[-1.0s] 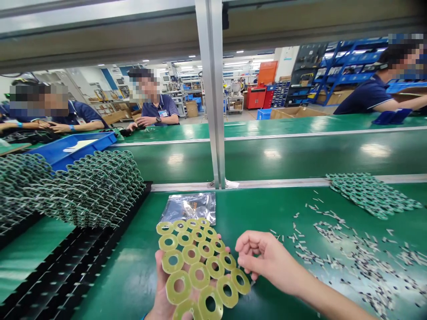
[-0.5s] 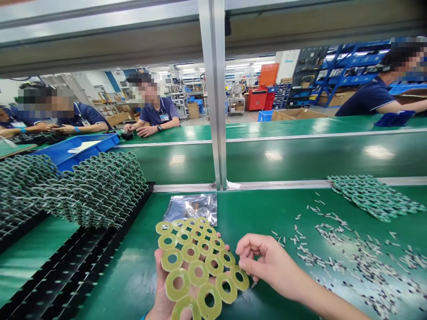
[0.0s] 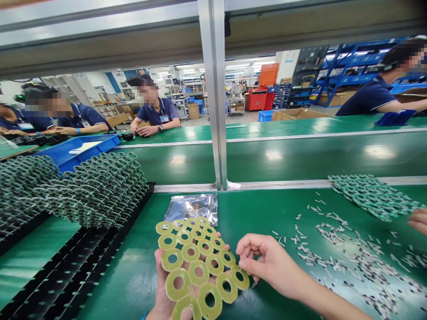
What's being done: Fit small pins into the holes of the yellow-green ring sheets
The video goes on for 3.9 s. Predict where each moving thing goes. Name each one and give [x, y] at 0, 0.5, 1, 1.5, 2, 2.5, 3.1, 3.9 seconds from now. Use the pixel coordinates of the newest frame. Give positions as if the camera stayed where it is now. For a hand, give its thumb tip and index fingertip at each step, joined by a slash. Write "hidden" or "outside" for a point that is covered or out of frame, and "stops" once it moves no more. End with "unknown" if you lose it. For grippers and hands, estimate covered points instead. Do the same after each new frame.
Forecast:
left hand: [161, 248]/[214, 238] [160, 248]/[216, 239] [161, 247]/[209, 237] [160, 249]/[213, 237] [161, 246]/[209, 234] [176, 235]/[212, 225] [162, 246]/[208, 234] [170, 250]/[224, 246]
right hand: [239, 265]/[239, 259] [240, 263]/[238, 261] [241, 262]/[236, 264] [243, 261]/[243, 276] [255, 269]/[255, 273] [266, 244]/[266, 251] [269, 244]/[268, 250] [257, 219]/[256, 218]

